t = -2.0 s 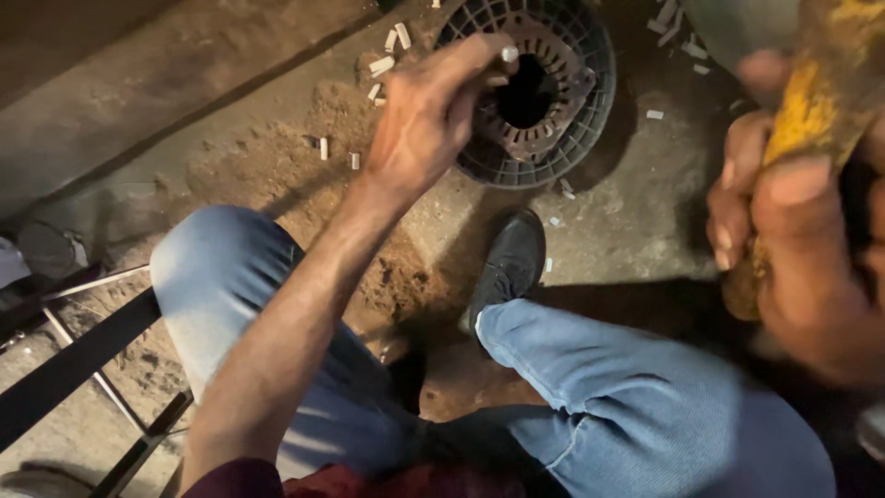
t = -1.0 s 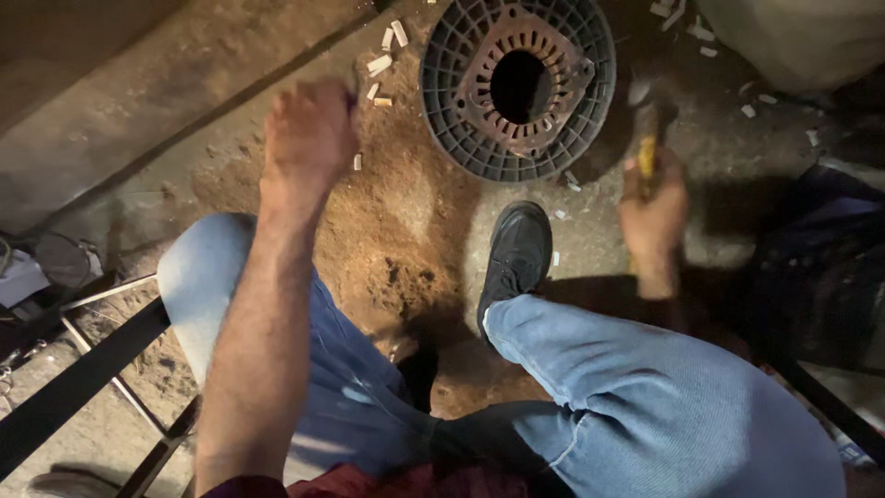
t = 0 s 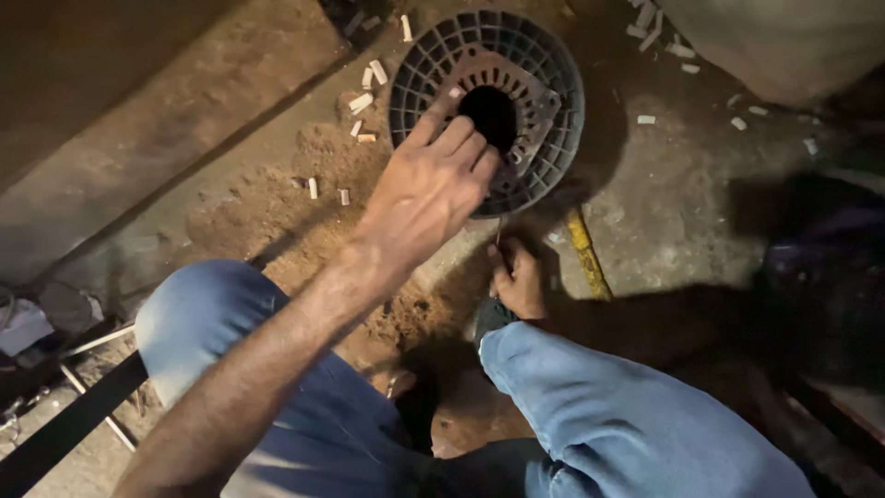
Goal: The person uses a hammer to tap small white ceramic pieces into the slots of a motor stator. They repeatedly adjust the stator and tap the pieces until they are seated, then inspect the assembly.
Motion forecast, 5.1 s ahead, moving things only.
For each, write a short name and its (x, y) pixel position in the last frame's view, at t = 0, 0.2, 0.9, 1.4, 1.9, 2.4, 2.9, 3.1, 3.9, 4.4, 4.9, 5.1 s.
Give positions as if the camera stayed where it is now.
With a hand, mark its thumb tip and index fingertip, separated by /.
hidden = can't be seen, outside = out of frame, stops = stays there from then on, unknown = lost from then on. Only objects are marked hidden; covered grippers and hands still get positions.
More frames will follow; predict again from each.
yellow-handled hammer: (586, 249) (586, 249) (586, 249) (586, 249) (586, 249) (586, 249) (586, 249) (598, 238) (645, 192) (622, 126) (610, 135) (657, 98)
slotted metal motor stator: (491, 118) (496, 109) (401, 85) (395, 85) (393, 87) (258, 70) (622, 88) (656, 127) (578, 115) (566, 118) stops
gray ribbed plastic spool: (487, 116) (487, 116) (487, 116) (487, 116) (487, 116) (429, 121) (437, 123) stops
thin metal punch rod: (498, 241) (499, 239) (497, 234) (481, 221) hidden hidden hidden hidden hidden hidden hidden hidden
left hand: (466, 167)/(482, 144) (477, 146)/(490, 117) (340, 98)/(357, 72) (335, 90)/(365, 72) (315, 74)/(362, 68) (129, 57)/(224, 103) (508, 5)/(558, 40) (629, 71)/(603, 78) (570, 187)/(539, 132) (520, 173)/(476, 132) (508, 174)/(464, 138) (508, 173)/(465, 137)
right hand: (487, 244)/(490, 244) (487, 244)/(489, 246) (484, 240)/(486, 243) (520, 209)/(532, 211) (558, 181)/(565, 161) (484, 158)/(460, 140) (498, 169)/(492, 143) (542, 193)/(552, 177) (638, 212)/(656, 184) (609, 139)/(634, 105) (597, 141)/(626, 101) (646, 129)/(708, 84)

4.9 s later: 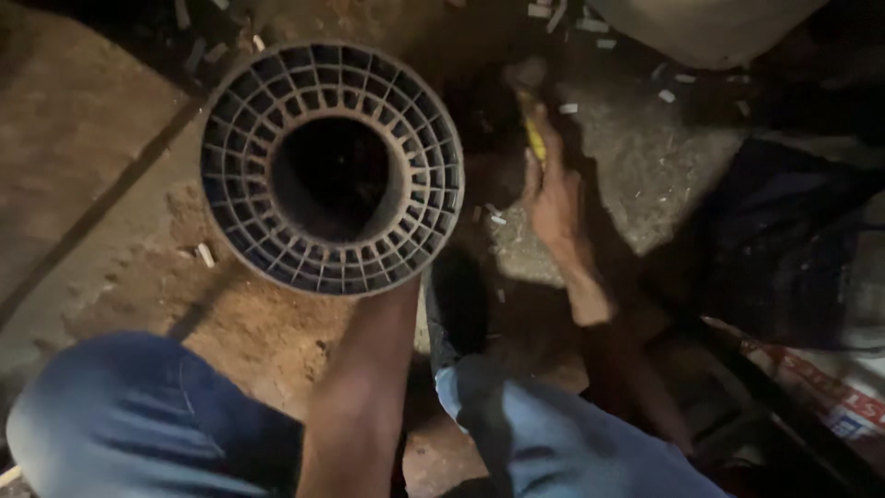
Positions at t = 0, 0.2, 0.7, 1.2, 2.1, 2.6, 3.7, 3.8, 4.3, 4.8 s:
yellow-handled hammer: (535, 136) (573, 103) (569, 124) (547, 135) (553, 167) (606, 207) (554, 179) (527, 153) (539, 147) (679, 152)
right hand: (525, 138)/(548, 89) (571, 126)/(629, 70) (556, 132)/(573, 117) (546, 142)/(561, 134) (553, 172)/(576, 155) (564, 184)/(589, 157) (534, 170)/(545, 162) (519, 157)/(527, 159) (537, 165)/(546, 158) (581, 143)/(578, 129)

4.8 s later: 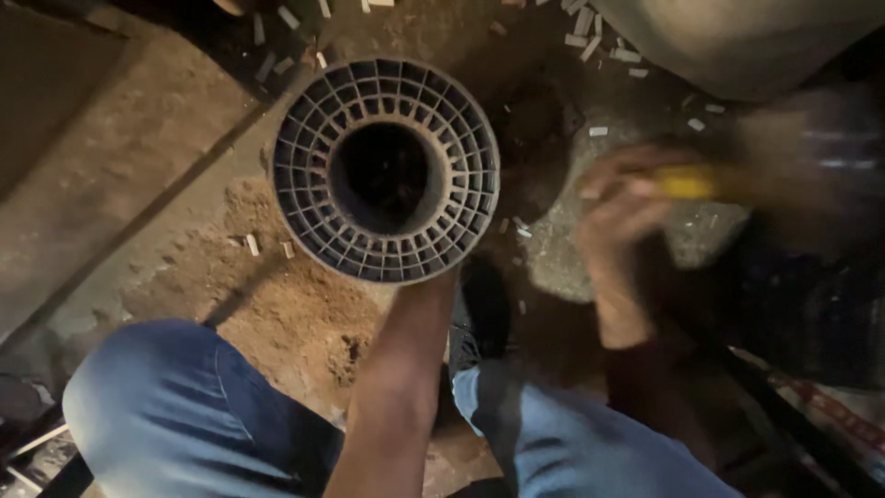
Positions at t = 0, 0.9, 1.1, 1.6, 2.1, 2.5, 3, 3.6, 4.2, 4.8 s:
yellow-handled hammer: (705, 183) (585, 125) (746, 161) (713, 126) (614, 176) (587, 192) (613, 197) stops
slotted metal motor stator: (531, 122) (533, 124) (535, 121) (536, 122) (534, 126) (532, 118) (541, 118) (524, 95) (42, 282) (85, 305)
left hand: (466, 193)/(437, 166) (466, 193)/(441, 167) (465, 197)/(440, 171) (465, 198)/(443, 172) (466, 198)/(447, 172) (463, 197)/(445, 171) (501, 277)/(505, 249) (231, 208)/(333, 162) outside/(22, 230) outside/(72, 270)
right hand: (611, 168)/(609, 155) (576, 162)/(602, 138) (647, 153)/(652, 130) (648, 169)/(638, 176) (584, 192)/(593, 184) (566, 203)/(576, 203) (521, 123)/(537, 108) (564, 172)/(569, 130) (178, 355)/(96, 336) (199, 339)/(137, 342)

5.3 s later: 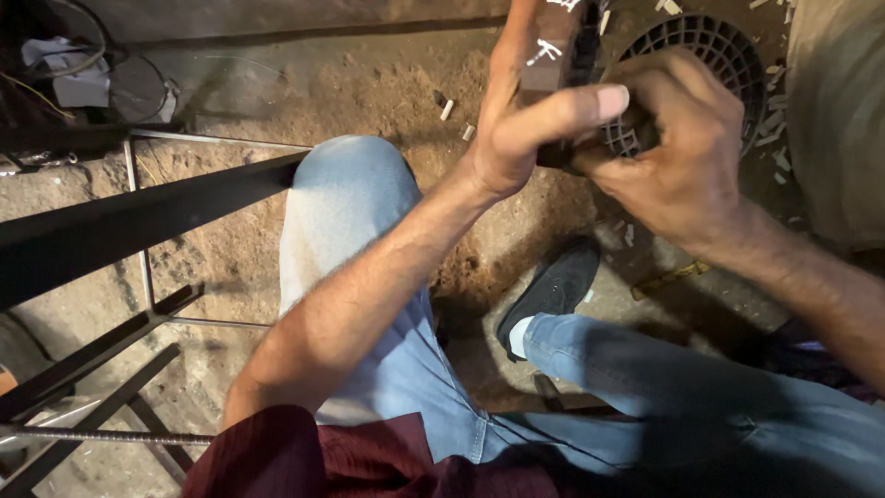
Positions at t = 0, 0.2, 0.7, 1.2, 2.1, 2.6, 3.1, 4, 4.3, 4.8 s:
slotted metal motor stator: (564, 72) (553, 77) (527, 77) (554, 84) (536, 73) (562, 20) outside (543, 45) (559, 56) (541, 44)
left hand: (593, 101)/outside (593, 106)/(583, 6) (528, 60)/(570, 50) (553, 94)/(569, 67) (547, 97)/outside unknown
right hand: (584, 140)/(611, 95) (596, 126)/(626, 82) (584, 115)/(595, 86) (595, 126)/(616, 86) (600, 137)/(602, 96) unknown

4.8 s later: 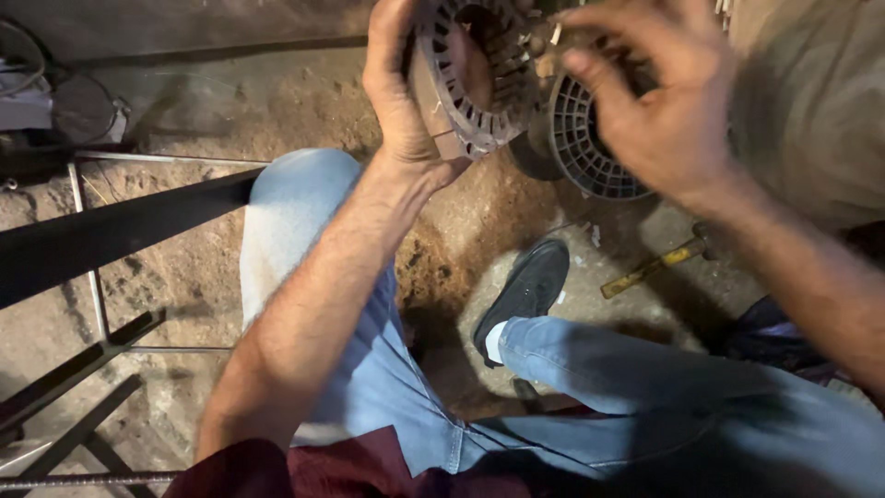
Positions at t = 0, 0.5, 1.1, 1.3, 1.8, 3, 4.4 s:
slotted metal motor stator: (473, 66) (497, 93) (506, 109) (503, 105) (508, 114) (497, 81) (520, 95)
left hand: (394, 19)/(445, 2) (454, 32)/(528, 30) (503, 42)/(561, 60) (498, 34)/(564, 54) (518, 51)/(559, 46) (400, 6)/(504, 20) (441, 29)/(527, 51)
right hand: (583, 53)/(586, 28) (559, 101)/(568, 78) (535, 141)/(575, 81) (536, 132)/(569, 85) (543, 145)/(566, 90) (580, 69)/(595, 54) (591, 81)/(590, 82)

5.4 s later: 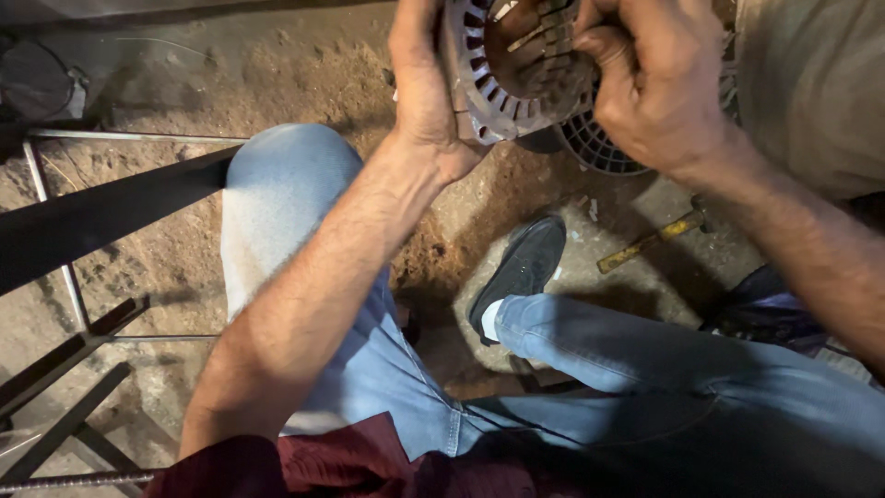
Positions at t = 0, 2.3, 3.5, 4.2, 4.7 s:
slotted metal motor stator: (519, 53) (579, 64) (458, 29) (468, 32) (458, 39)
gray ribbed plastic spool: (629, 97) hidden (639, 81) hidden hidden
left hand: outside (582, 197)/outside outside outside outside

